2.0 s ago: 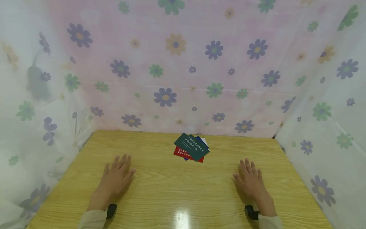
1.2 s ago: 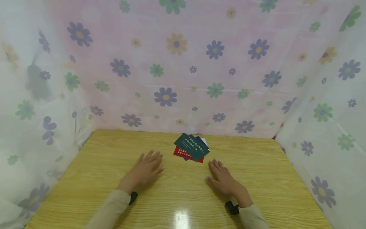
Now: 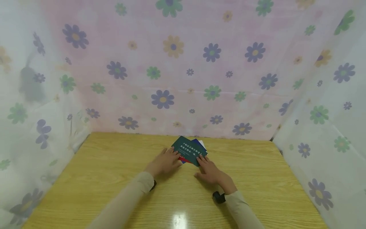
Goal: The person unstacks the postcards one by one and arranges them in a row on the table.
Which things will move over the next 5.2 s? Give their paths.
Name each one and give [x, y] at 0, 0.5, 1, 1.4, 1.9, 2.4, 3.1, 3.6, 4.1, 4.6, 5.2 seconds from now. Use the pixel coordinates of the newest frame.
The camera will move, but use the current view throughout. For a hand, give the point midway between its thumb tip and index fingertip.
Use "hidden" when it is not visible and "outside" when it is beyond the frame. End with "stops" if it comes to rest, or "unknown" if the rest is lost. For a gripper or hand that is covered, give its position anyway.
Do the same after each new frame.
green postcard with horizontal text: [189, 151] [189, 162] [189, 171] [189, 171] [189, 171] [188, 173] [190, 180] stops
left hand: [178, 160] [181, 181] [178, 189] [171, 171] [171, 170] [171, 174] [171, 181] [171, 178] unknown
right hand: [193, 165] [195, 172] [196, 178] [200, 171] [199, 171] [199, 172] [201, 180] [201, 179] [202, 178] [201, 179] [191, 164]

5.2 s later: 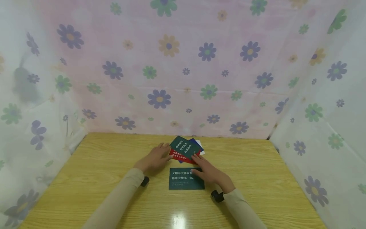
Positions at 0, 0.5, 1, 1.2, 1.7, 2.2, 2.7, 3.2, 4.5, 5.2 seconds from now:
green postcard with vertical text: [184, 148] [185, 149] [186, 150] [186, 150] [185, 150] [185, 150] [185, 151] [185, 151] [189, 155] [198, 162]
right hand: [188, 163] [190, 162] [192, 158] [194, 154] [195, 151] [195, 151] [195, 151] [195, 150] [201, 156] [210, 164]

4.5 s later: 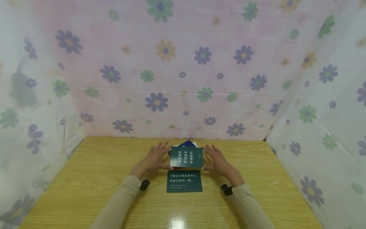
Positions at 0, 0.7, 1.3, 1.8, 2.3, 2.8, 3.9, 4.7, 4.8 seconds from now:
green postcard with vertical text: [186, 157] [196, 164] [201, 169] [209, 177] [215, 183] [218, 183] [218, 179] stops
left hand: [169, 156] [178, 163] [183, 168] [191, 176] [197, 182] [200, 182] stops
right hand: [199, 158] [207, 165] [214, 170] [221, 178] [227, 184] [229, 184] [229, 180] stops

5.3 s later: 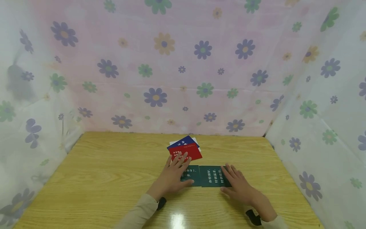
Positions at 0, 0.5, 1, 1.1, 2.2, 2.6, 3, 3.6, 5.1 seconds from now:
red postcard: [185, 153] [185, 153] [185, 153] [185, 153] [186, 154] [186, 154] [186, 152] [181, 149] [158, 171]
left hand: [188, 170] [171, 161] [166, 155] [166, 154] [169, 154] unknown
right hand: [217, 177] [203, 172] [197, 155] [196, 153] [194, 152] [194, 152] [194, 150] [191, 148] [170, 171]

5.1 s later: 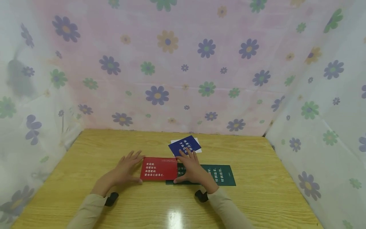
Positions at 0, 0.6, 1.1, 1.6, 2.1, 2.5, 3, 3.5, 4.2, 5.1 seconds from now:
red postcard: [159, 169] [150, 170] [148, 172] stops
left hand: [141, 168] [131, 170] [129, 172] [130, 173] [129, 174] [129, 174] [133, 169] [143, 170] [168, 158] [169, 151]
right hand: [171, 169] [161, 172] [160, 172] [160, 174] [160, 174] [160, 174] [160, 173] [180, 171] [194, 154] [192, 153]

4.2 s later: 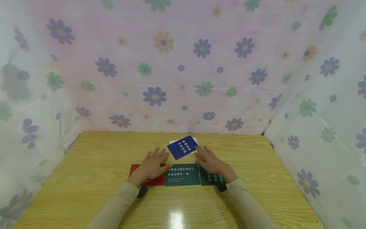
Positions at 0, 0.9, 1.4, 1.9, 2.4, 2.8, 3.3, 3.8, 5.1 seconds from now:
blue postcard: [183, 148] [183, 149] [183, 149] [183, 149] [183, 150] [183, 150] [183, 148] [183, 149] [200, 167]
left hand: [166, 159] [168, 151] [167, 150] [167, 150] [167, 151] [167, 150] [166, 149] [166, 149] [183, 167]
right hand: [192, 154] [191, 153] [193, 148] [192, 149] [192, 149] [191, 148] [193, 147] [194, 149] [211, 167]

